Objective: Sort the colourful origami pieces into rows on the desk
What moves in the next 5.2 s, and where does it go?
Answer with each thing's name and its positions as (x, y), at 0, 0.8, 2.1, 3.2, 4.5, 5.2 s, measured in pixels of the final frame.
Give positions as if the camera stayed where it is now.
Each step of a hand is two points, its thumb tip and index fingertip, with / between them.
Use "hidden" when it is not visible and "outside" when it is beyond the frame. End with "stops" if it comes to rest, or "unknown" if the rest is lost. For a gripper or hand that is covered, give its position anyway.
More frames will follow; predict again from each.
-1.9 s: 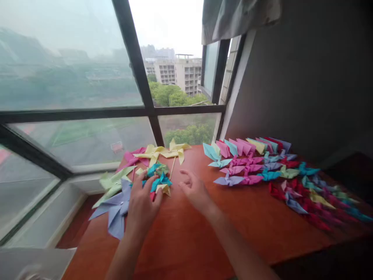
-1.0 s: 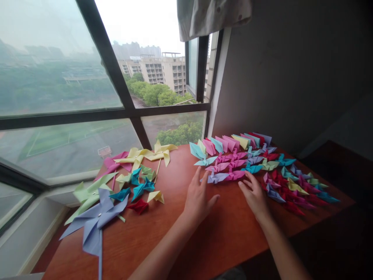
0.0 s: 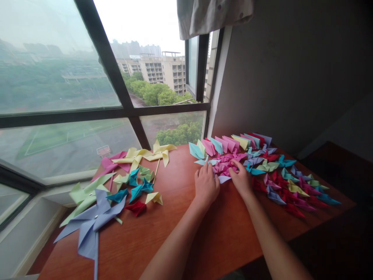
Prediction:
bunch of pink and lavender paper cranes: (223, 169) (152, 175) (136, 182) stops
bunch of red, pink and yellow paper boats: (287, 194) (287, 194) (287, 194) (276, 191) (246, 199) (215, 190)
left hand: (216, 176)/(214, 164) (139, 175)/(137, 164) (238, 223)/(240, 199) (284, 216)/(270, 185) (251, 216)/(247, 192) (217, 198)/(213, 178)
right hand: (230, 168)/(230, 160) (162, 169)/(161, 160) (307, 202)/(307, 192) (279, 190)/(276, 184) (249, 196)/(248, 188) (217, 180)/(216, 174)

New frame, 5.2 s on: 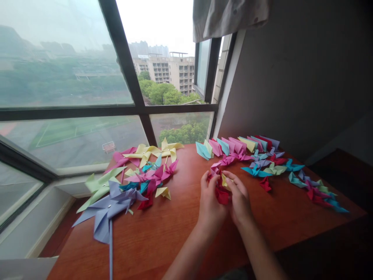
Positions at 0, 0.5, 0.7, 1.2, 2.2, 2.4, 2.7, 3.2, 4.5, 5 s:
bunch of red, pink and yellow paper boats: (222, 188) (173, 161) (169, 171) (166, 168) stops
pink paper crane: (225, 162) (225, 162) (225, 162) (225, 162) (225, 162) (226, 159) (229, 159) (229, 158) (238, 160) (243, 161)
left hand: (225, 196)/(222, 176) (176, 166)/(172, 152) (167, 171)/(165, 160) (174, 193)/(178, 186) (226, 188)/(226, 170) (235, 177)/(233, 160) (239, 176)/(238, 161) (241, 174)/(238, 160) (239, 169)/(234, 154) (245, 168)/(242, 155)
right hand: (226, 178)/(224, 172) (175, 152)/(175, 150) (182, 160)/(183, 157) (211, 179)/(211, 174) unknown

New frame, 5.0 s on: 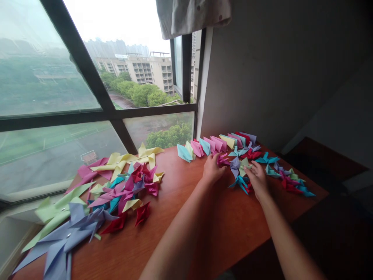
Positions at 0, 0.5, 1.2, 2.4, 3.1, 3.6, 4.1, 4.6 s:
bunch of teal, green and lavender paper cranes: (239, 170) (236, 171) (232, 179) (104, 193) stops
red paper boat: (248, 188) (248, 188) (248, 188) (248, 188) (248, 188) (192, 199) (190, 197) (169, 194)
bunch of pink, teal, lavender and yellow origami: hidden hidden hidden (127, 207) (127, 207) (130, 200) (138, 191) (145, 206)
left hand: (226, 168)/(222, 155) (231, 172)/(231, 163) (225, 170)/(220, 165) (84, 187)/(85, 182) (146, 218)/(153, 209) (141, 202)/(134, 188) (149, 199)/(147, 186) (154, 222)/(155, 207)
right hand: (244, 166)/(250, 160) (240, 167)/(241, 163) (244, 170)/(242, 167) (133, 163)/(133, 157) (222, 205)/(222, 192) (194, 203)/(190, 185) (194, 198)/(190, 185) (178, 191)/(177, 182)

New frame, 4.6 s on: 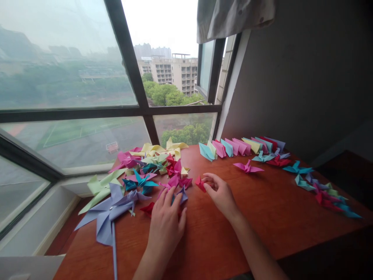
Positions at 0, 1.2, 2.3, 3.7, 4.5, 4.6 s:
pink paper crane: (248, 167) (229, 160) hidden hidden hidden hidden
bunch of pink, teal, lavender and yellow origami: (175, 192) (171, 201) stops
bunch of multicoloured paper boats: (326, 194) (326, 194) (324, 191) (237, 193) (245, 202) (244, 202)
left hand: (182, 207)/(183, 195) (219, 229)/(229, 223) (267, 239)/(269, 236) (244, 226)/(232, 183) (235, 206)/(238, 184) (236, 205)/(240, 185)
right hand: (204, 184)/(202, 176) (232, 162)/(228, 163) (327, 187)/(322, 181) (232, 179)/(227, 170) (251, 182)/(243, 178) (250, 182)/(244, 178)

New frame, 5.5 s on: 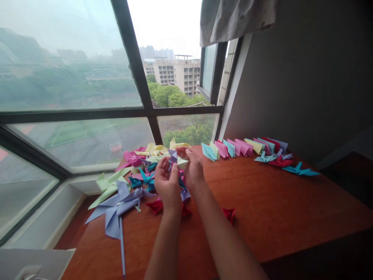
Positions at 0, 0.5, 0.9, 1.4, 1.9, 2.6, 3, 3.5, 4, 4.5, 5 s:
bunch of multicoloured paper boats: (175, 161) (174, 179) stops
red paper boat: (230, 215) (230, 215) (219, 214) (168, 168) (162, 165) stops
bunch of light blue, lavender and red paper cranes: (274, 159) (274, 159) (274, 159) (274, 159) (274, 159) (270, 160) (267, 161) (250, 183) (250, 183) (246, 185) (232, 192)
teal paper crane: (300, 170) (300, 170) (300, 170) (300, 170) (300, 170) (292, 172) (288, 174) (281, 170) (283, 174) (257, 183) (238, 185)
left hand: (176, 164)/(166, 157) (172, 196)/(170, 183) (179, 214)/(179, 200) (172, 213)/(174, 199) (176, 214)/(174, 200) (215, 238)/(226, 235) (216, 239)/(228, 235) (224, 234)/(232, 216) (245, 193)/(233, 175) (245, 193)/(237, 173) (227, 185)/(221, 181)
right hand: (188, 151)/(184, 149) (226, 192)/(227, 179) (219, 218)/(212, 207) (162, 173)/(162, 162) (232, 172)/(232, 164) unknown

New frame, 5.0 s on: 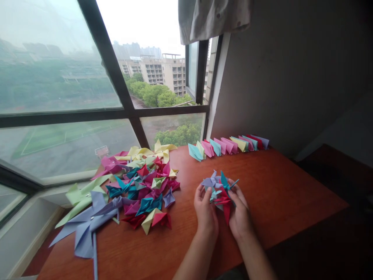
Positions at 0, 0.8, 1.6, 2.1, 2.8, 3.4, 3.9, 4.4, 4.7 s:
bunch of light blue, lavender and red paper cranes: (218, 193) (128, 184) stops
teal paper crane: (225, 184) (170, 165) stops
lavender paper crane: (210, 181) (188, 179) (189, 173) (195, 174) (152, 168) stops
light blue folded paper piece: (195, 152) (195, 152) (195, 152) (195, 152) (195, 152) (195, 152) (195, 151) (194, 158) (193, 164)
bunch of pink and blue folded paper pieces: (210, 148) (210, 148) (210, 148) (210, 148) (210, 148) (210, 148) (210, 148) (214, 155) (214, 161)
right hand: (229, 190)/(229, 180) (164, 165)/(166, 152) (195, 181)/(192, 171) (198, 176)/(196, 180) (188, 176)/(183, 169) (217, 161)/(215, 157) (211, 151)/(210, 146) (220, 157)/(216, 158) (226, 161)/(222, 160)

